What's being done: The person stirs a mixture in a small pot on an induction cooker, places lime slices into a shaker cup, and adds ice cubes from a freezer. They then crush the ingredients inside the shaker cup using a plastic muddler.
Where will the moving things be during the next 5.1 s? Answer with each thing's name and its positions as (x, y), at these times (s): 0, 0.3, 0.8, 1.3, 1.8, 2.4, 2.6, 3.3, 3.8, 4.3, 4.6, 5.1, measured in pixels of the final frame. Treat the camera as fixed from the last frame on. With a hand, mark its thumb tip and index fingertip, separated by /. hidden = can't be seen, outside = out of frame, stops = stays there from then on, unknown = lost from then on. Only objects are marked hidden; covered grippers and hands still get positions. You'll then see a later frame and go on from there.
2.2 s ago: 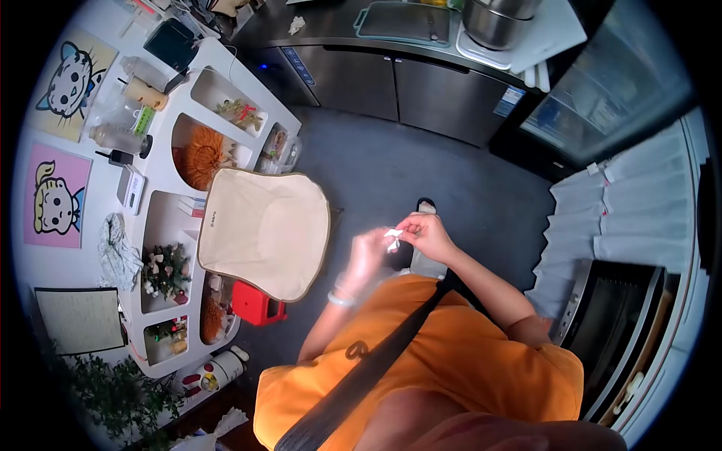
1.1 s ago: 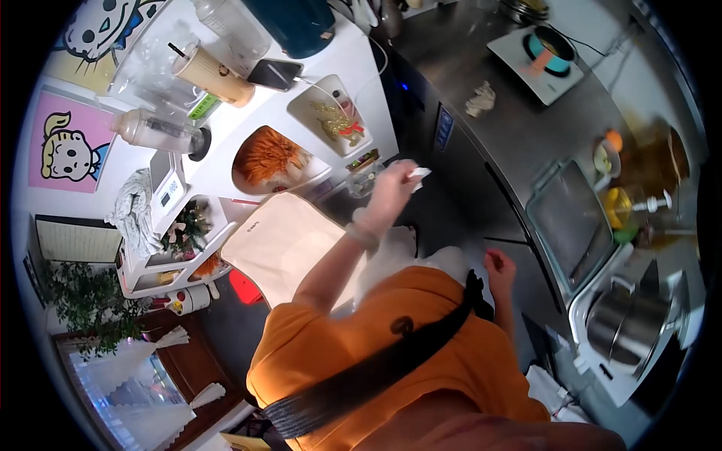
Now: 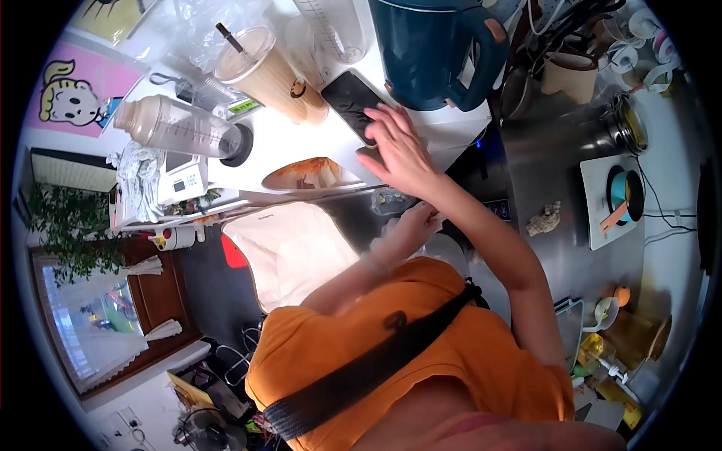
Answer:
small white tissue: (438, 218) (456, 208) (487, 214) (553, 177) (502, 151) hidden hidden hidden (503, 179) (547, 199) (541, 176) (541, 176)
crumpled patterned rag: (544, 219) (544, 219) (544, 219) (544, 219) (544, 219) (544, 219) (544, 219) (535, 160) (526, 133) stops
left hand: (438, 220)/(437, 210) (451, 213)/(449, 204) (458, 228)/(462, 215) (447, 242)/(449, 233) (445, 245)/(445, 238) (493, 249)/(493, 241) (497, 254)/(499, 245) (476, 251)/(476, 242) (458, 240)/(460, 231) (491, 239)/(492, 232) (475, 221)/(476, 217) (511, 216)/(509, 212)
right hand: (361, 156)/(374, 136) (449, 209)/(455, 196) (493, 220)/(495, 207) (552, 185)/(552, 178) (512, 159)/(510, 155) (560, 254)/(563, 248) (541, 261)/(542, 256) (533, 163)/(537, 158) (515, 192)/(513, 185) (552, 217)/(555, 204) (621, 203)/(624, 200) (645, 214)/(645, 213)

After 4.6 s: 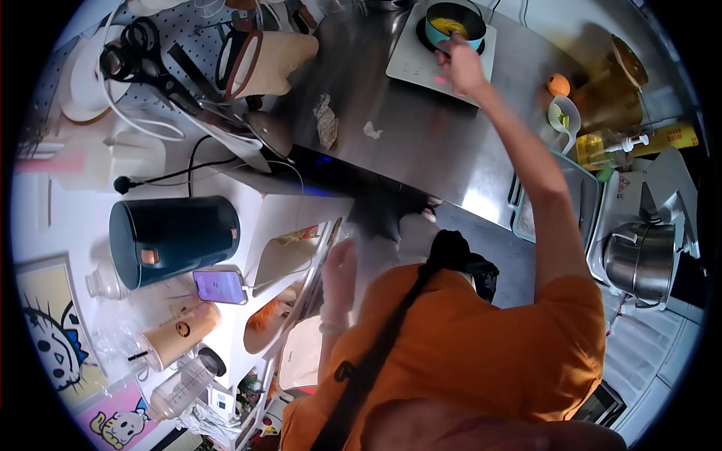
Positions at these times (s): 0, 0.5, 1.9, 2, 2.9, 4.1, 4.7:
pink silicone spatula: hidden (461, 22) (472, 33) (463, 16) (461, 11) (467, 24) (468, 25)
left hand: (350, 251)/(351, 243) (371, 208)/(370, 204) (393, 187)/(389, 184) stops
right hand: (440, 55)/(439, 48) (481, 16)/(480, 16) (486, 21)/(482, 21) (479, 15)/(477, 16) (479, 8)/(480, 11) (471, 15)/(474, 18) (477, 20)/(476, 20)

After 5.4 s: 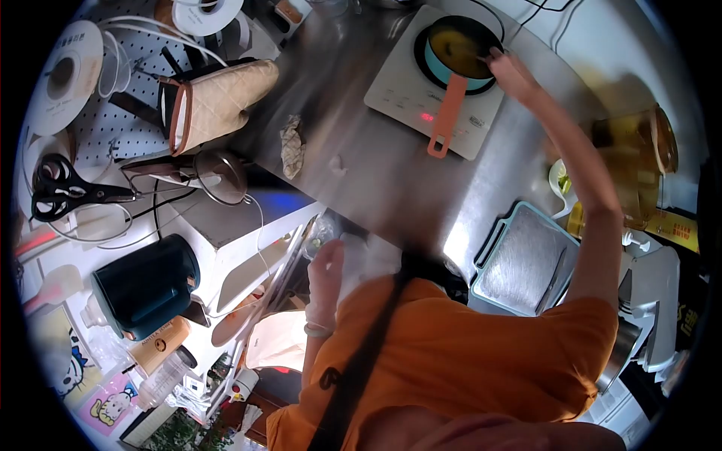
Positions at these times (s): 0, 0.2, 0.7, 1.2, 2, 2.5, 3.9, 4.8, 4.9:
clear plastic shaker cup: (167, 377) (167, 377) (167, 377) (167, 377) (167, 374) (203, 389) (459, 281) (456, 252) (445, 252)
translucent domed shaker lid: (149, 397) (149, 397) (149, 397) (149, 397) (148, 390) (173, 405) (485, 290) (532, 246) (526, 241)
round black cup base: (186, 357) (186, 357) (186, 357) (186, 357) (189, 356) hidden (438, 222) stops
left hand: (340, 250)/(338, 242) (339, 250)/(336, 240) (270, 294)/(259, 286) (190, 370)/(191, 391) (191, 352)/(180, 364) (252, 369)/(220, 370) (451, 296)/(462, 245) (450, 272)/(449, 219) (445, 275)/(446, 225)
right hand: (500, 67)/(490, 63) (508, 60)/(496, 56) (490, 66)/(483, 53) (253, 230)/(242, 214) (161, 394)/(133, 385) (212, 421)/(165, 402) (444, 309)/(518, 307) (519, 245)/(559, 256) (523, 238)/(563, 245)

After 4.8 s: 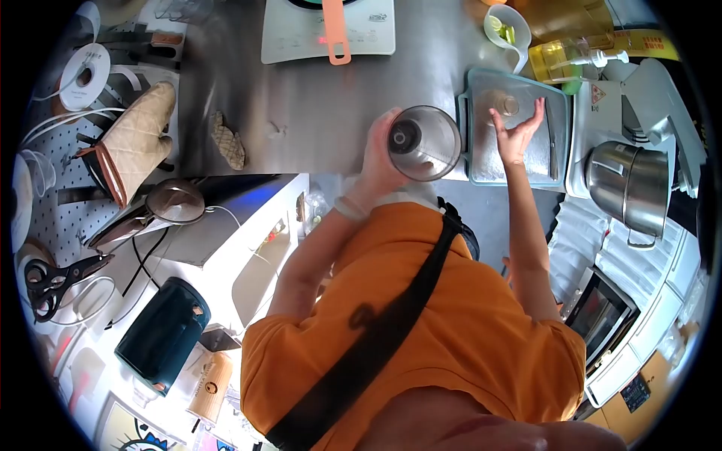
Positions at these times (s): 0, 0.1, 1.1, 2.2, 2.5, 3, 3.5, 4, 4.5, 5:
clear plastic shaker cup: (420, 142) (397, 142) (299, 203) (414, 136) stops
teal saucepan with orange handle: (333, 11) (333, 11) (333, 11) (333, 11) (333, 11) outside stops
left hand: (428, 167)/(393, 113) (418, 169)/(380, 113) (312, 228)/(280, 192) (405, 164)/(402, 105) (346, 56)/(311, 26) (320, 18)/(332, 28) (311, 17)/(321, 28) stops
right hand: (489, 109)/(537, 100) (487, 98)/(533, 84) outside outside outside outside outside outside outside outside

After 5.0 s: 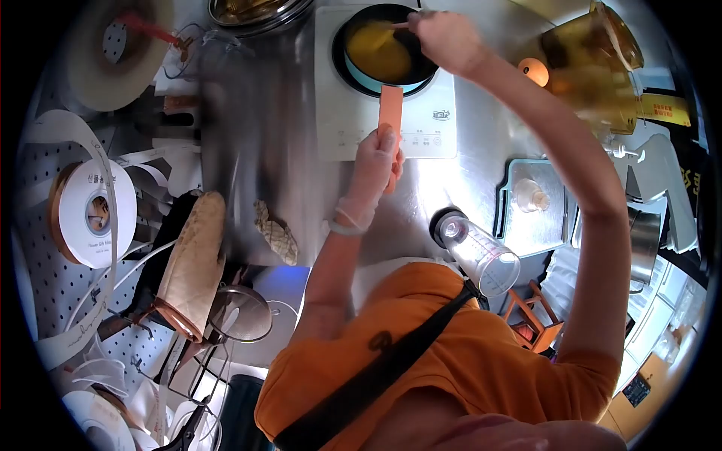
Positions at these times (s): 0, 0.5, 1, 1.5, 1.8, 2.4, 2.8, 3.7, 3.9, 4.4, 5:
pink silicone spatula: (397, 26) (402, 37) (402, 57) (411, 39) (430, 59) (399, 41) (417, 57) (421, 47) (420, 40) (430, 33) (422, 43)
right hand: (422, 34)/(417, 27) (440, 41)/(427, 32) (443, 56)/(428, 47) (442, 44)/(427, 42) (438, 45)/(443, 43) (432, 51)/(421, 50) (446, 62)/(443, 61) (446, 33)/(451, 30) (450, 27)/(454, 26) (458, 21)/(461, 22) (447, 38)/(452, 39)

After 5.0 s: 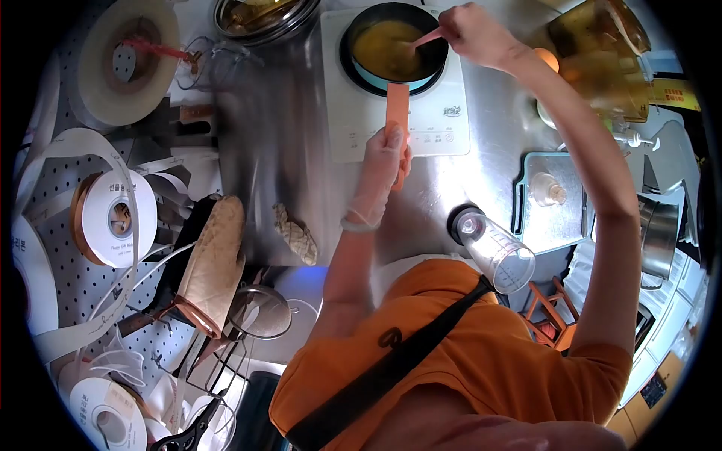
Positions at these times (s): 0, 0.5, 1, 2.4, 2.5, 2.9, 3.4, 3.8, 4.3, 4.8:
pink silicone spatula: (424, 41) (419, 52) (416, 51) (408, 25) (392, 36) (407, 40) (377, 39) (406, 16) (413, 60) (402, 10)
right hand: (448, 34)/(454, 34) (440, 43)/(443, 44) (438, 46)/(440, 44) (435, 35)/(427, 28) (422, 46)/(406, 39) (437, 42)/(423, 43) (388, 20)/(379, 19) (419, 24)/(417, 24) (428, 46)/(425, 53) outside

